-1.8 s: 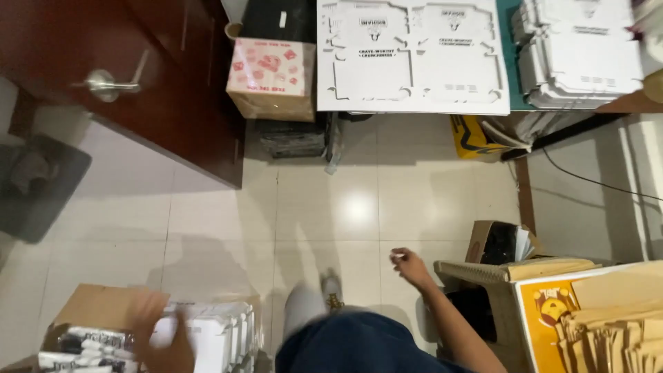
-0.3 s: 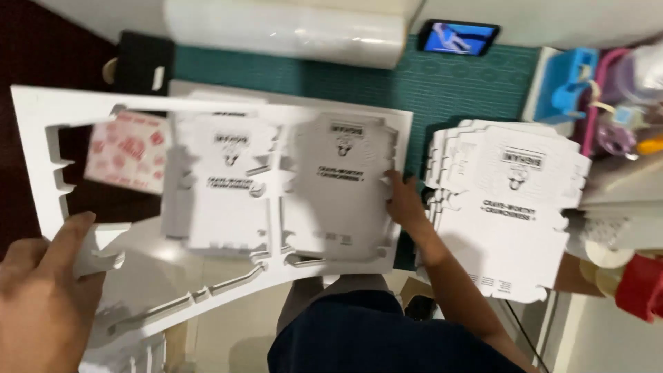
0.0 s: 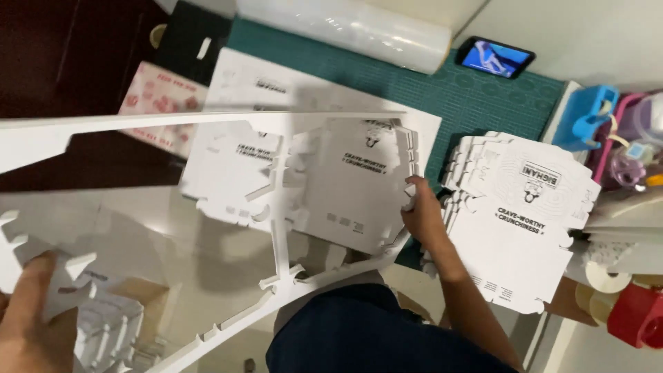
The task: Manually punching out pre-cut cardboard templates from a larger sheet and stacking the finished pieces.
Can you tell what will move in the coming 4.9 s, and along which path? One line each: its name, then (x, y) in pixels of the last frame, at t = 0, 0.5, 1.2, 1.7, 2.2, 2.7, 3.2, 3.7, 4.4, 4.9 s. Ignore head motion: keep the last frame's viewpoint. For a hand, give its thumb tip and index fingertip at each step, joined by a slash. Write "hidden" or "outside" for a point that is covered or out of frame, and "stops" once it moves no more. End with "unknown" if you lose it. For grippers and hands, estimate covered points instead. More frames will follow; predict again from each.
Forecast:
white cardboard offcut frame: (259, 212) outside hidden hidden hidden hidden hidden hidden outside outside
left hand: (70, 299)/(63, 258) outside outside unknown
right hand: (411, 212)/(408, 183) (361, 228)/(341, 185) (87, 180)/(3, 166) outside outside outside outside outside outside outside

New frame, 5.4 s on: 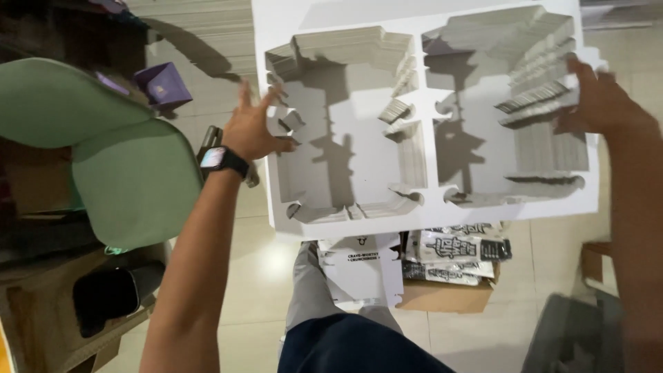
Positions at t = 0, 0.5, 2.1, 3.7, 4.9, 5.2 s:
white cardboard offcut frame: (425, 114) (449, 109) hidden hidden hidden hidden
die-cut white box templates: hidden hidden (383, 287) outside outside outside
large printed pre-cut cardboard sheets: hidden hidden (359, 313) (359, 313) (375, 308) (375, 309)
left hand: (294, 150)/(279, 99) (265, 206)/(230, 180) (350, 121)/(355, 123) (256, 348)/(267, 356) (401, 247)/(406, 244) (401, 247)/(403, 245)
right hand: (556, 129)/(561, 75) (444, 152)/(457, 147) (281, 217)/(279, 217) outside (308, 313)/(296, 326) (309, 314)/(295, 324)

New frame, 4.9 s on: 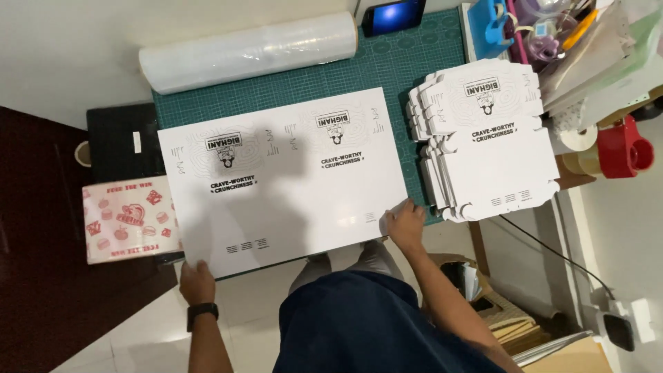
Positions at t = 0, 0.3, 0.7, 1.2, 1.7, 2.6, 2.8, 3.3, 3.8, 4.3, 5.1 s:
large printed pre-cut cardboard sheets: (285, 181) (285, 180) (290, 196) (291, 197) (293, 195) (296, 197) (298, 196) (297, 188) (300, 186) (303, 183) (312, 179)
left hand: (199, 265)/(191, 259) (198, 264)/(195, 261) (222, 294)/(196, 282) (217, 301)/(201, 283) (310, 264)/(295, 273) (341, 241)/(332, 245) (344, 240)/(335, 249) (354, 244)/(352, 246) (378, 240)/(367, 241) (394, 232)/(392, 175) (396, 233)/(388, 172)
right hand: (390, 211)/(414, 198) (390, 211)/(414, 202) (392, 235)/(418, 215) (409, 244)/(402, 215) (410, 245)/(407, 212) (359, 242)/(328, 204) (358, 240)/(328, 202) (363, 237)/(331, 198) (408, 222)/(418, 230) (413, 226)/(403, 232) (417, 231)/(403, 238)

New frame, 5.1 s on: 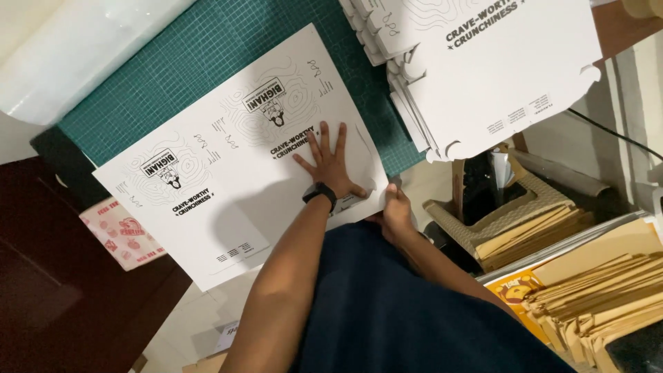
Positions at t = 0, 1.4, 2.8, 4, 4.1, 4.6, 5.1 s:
large printed pre-cut cardboard sheets: (247, 174) (233, 179) (229, 178) (227, 177) (228, 175) (229, 177) (232, 180)
left hand: (368, 196)/(340, 125) (344, 175)/(324, 122) (318, 91)/(246, 66) (319, 84)/(243, 71) (314, 80)/(246, 72) (298, 91)/(254, 85) (309, 104)/(257, 81)
right hand: (394, 184)/(384, 189) (340, 122)/(355, 126) (320, 71)/(332, 65) (313, 73)/(327, 59) (299, 46)/(317, 33) (283, 102)/(294, 97) (342, 108)/(351, 89)

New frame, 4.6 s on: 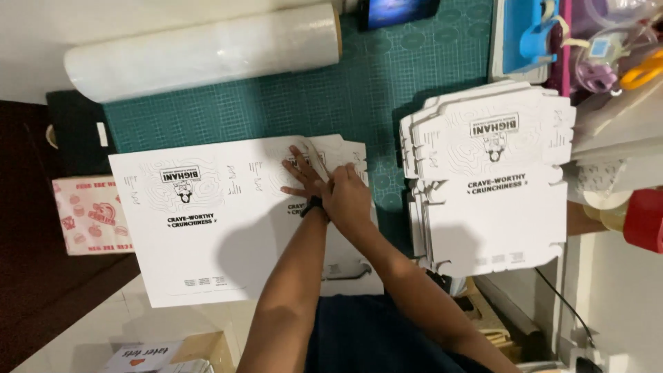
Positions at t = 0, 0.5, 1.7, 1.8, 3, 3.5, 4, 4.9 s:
large printed pre-cut cardboard sheets: (249, 220) (251, 223) (255, 226) (255, 227) (256, 221) (254, 221) (261, 211) (259, 216)
left hand: (333, 167)/(302, 150) (346, 189)/(312, 155) (366, 214)/(306, 182) (366, 213)/(306, 182) (368, 204)/(307, 176) (359, 205)/(308, 176) (361, 201)/(310, 173) (361, 196)/(306, 174)
right hand: (329, 182)/(339, 182) (368, 200)/(379, 187) (373, 207)/(380, 199) (370, 206)/(377, 200) (367, 209)/(375, 208) (357, 213)/(367, 216) (376, 195)/(365, 207) (352, 213)/(353, 217)

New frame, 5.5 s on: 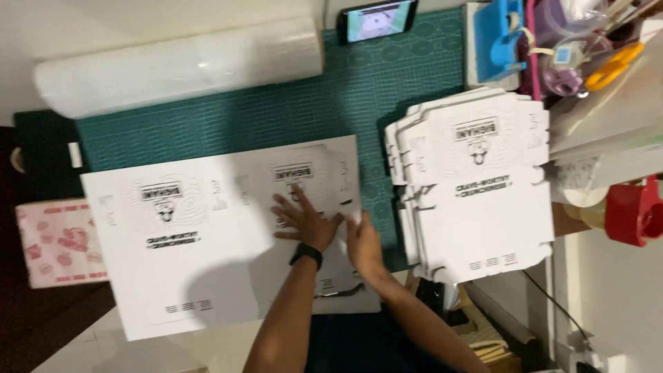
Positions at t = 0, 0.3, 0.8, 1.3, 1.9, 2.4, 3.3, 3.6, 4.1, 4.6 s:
large printed pre-cut cardboard sheets: (233, 238) (226, 240) (207, 251) (204, 252) (224, 232) (216, 226) (169, 249) (175, 253) (181, 247) (166, 277)
die-cut white box templates: hidden hidden (240, 281) (240, 281) (240, 281) (234, 228) (208, 209) (242, 202) (253, 202) (254, 205)
left hand: (340, 217)/(292, 187) (269, 203)/(249, 177) (260, 165)/(261, 146) (253, 165)/(244, 159) (237, 176)/(227, 159) (235, 176)/(218, 168) (204, 211)/(197, 217) (196, 231)/(185, 231) (215, 222)/(205, 217) (135, 279)/(126, 285)
right hand: (346, 217)/(352, 212) (333, 227)/(340, 225) (262, 284)/(273, 270) (256, 303)/(266, 290) (348, 237)/(356, 239) (233, 191)/(245, 214) (236, 226)/(246, 238) (246, 226)/(260, 231) (244, 239)/(257, 248) (241, 243)/(257, 245)

